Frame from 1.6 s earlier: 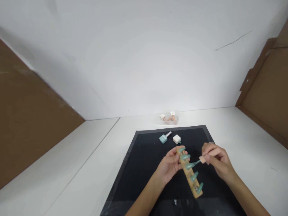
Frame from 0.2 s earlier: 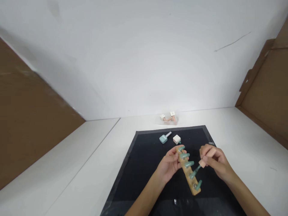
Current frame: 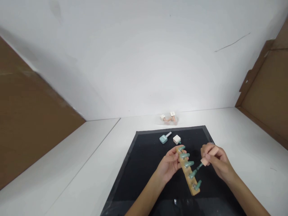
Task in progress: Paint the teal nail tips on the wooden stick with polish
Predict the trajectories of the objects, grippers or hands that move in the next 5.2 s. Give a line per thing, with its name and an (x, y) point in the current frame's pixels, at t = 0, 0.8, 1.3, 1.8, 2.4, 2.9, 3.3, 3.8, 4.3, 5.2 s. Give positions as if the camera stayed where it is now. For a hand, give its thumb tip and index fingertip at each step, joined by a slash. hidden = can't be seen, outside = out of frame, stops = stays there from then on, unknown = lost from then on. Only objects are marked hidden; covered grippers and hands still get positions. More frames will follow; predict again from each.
nail polish brush with pink handle: (208, 157) (206, 159) (206, 160) (206, 161) (205, 162) (206, 164) (207, 157) (211, 159) (208, 164) (207, 166)
right hand: (206, 154)/(207, 162) (202, 155)/(205, 164) (204, 158)/(203, 162) (202, 156)/(206, 164) (202, 160)/(204, 167) (203, 162)/(203, 167) (203, 153)/(205, 160) (208, 153)/(209, 160) (207, 162)/(205, 166) (203, 167)/(203, 169)

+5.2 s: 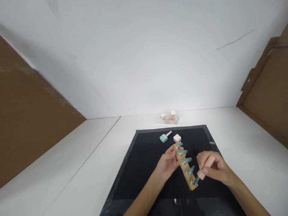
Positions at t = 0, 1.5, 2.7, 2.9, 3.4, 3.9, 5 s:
nail polish brush with pink handle: (205, 169) (206, 165) (206, 163) (206, 168) (207, 168) (204, 167) (205, 162)
right hand: (201, 170)/(201, 172) (203, 164)/(205, 168) (204, 161)/(206, 169) (205, 168)/(203, 171) (206, 169)/(203, 169) (201, 165)/(203, 171) (201, 159)/(207, 168)

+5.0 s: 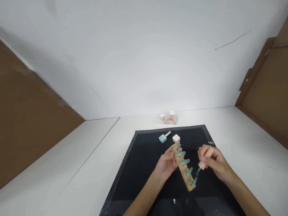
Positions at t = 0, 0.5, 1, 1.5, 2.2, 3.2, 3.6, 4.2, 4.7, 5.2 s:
nail polish brush with pink handle: (204, 160) (203, 167) (206, 166) (203, 165) (201, 168) (205, 167) (204, 164) (206, 160) (206, 161) (203, 168)
left hand: (175, 153)/(178, 145) (175, 151)/(178, 142) (174, 152)/(177, 143) (175, 151)/(177, 141) (175, 151)/(177, 143) (174, 152)/(177, 143) (174, 152)/(177, 141) (173, 152)/(177, 140) (174, 152)/(177, 142) (173, 151)/(176, 138)
right hand: (200, 157)/(206, 166) (199, 166)/(200, 170) (203, 164)/(203, 169) (200, 164)/(203, 171) (198, 168)/(197, 171) (202, 166)/(202, 171) (201, 164)/(202, 169) (201, 157)/(207, 166) (201, 157)/(205, 165) (193, 168)/(206, 182)

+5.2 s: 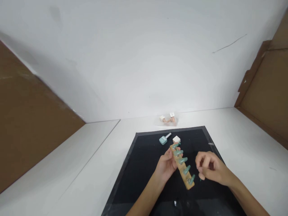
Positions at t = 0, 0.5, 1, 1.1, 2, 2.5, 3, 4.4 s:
nail polish brush with pink handle: (204, 169) (204, 170) (204, 170) (204, 170) (204, 170) (204, 171) (204, 170) (206, 155)
left hand: (174, 153)/(177, 139) (174, 152)/(177, 138) (175, 152)/(178, 139) (175, 152)/(178, 139) (174, 153)/(177, 137) (175, 153)/(178, 143) (175, 152)/(178, 141) (177, 155)/(180, 146)
right hand: (194, 169)/(207, 183) (196, 175)/(199, 177) (198, 176)/(199, 178) (198, 176)/(199, 178) (197, 175)/(199, 178) (196, 176)/(199, 177) (198, 176)/(199, 178) (206, 155)/(204, 160)

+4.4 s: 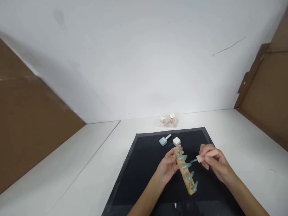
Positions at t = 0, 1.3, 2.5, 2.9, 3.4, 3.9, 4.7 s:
nail polish brush with pink handle: (205, 157) (200, 156) (197, 157) (196, 157) (196, 157) (196, 157) (199, 153)
right hand: (205, 156)/(203, 162) (204, 158)/(194, 151) (202, 151)/(197, 167) (201, 151)/(196, 165) (200, 151)/(199, 167) (200, 150)/(200, 167) (202, 153)/(194, 150)

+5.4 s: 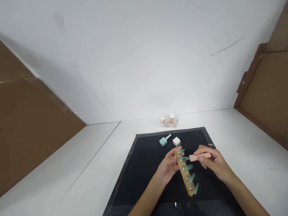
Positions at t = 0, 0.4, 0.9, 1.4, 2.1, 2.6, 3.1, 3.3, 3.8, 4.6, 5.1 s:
nail polish brush with pink handle: (198, 157) (197, 157) (198, 156) (201, 155) (198, 157) (200, 156) (202, 155) (203, 154) (204, 154) (206, 154) (208, 154)
right hand: (198, 157)/(193, 156) (197, 156)/(193, 157) (198, 153)/(195, 156) (200, 150)/(197, 155) (197, 153)/(194, 156) (198, 151)/(197, 156) (199, 150)/(200, 155) (201, 148)/(200, 153) (201, 149)/(201, 154) (203, 148)/(203, 152) (205, 147)/(205, 152)

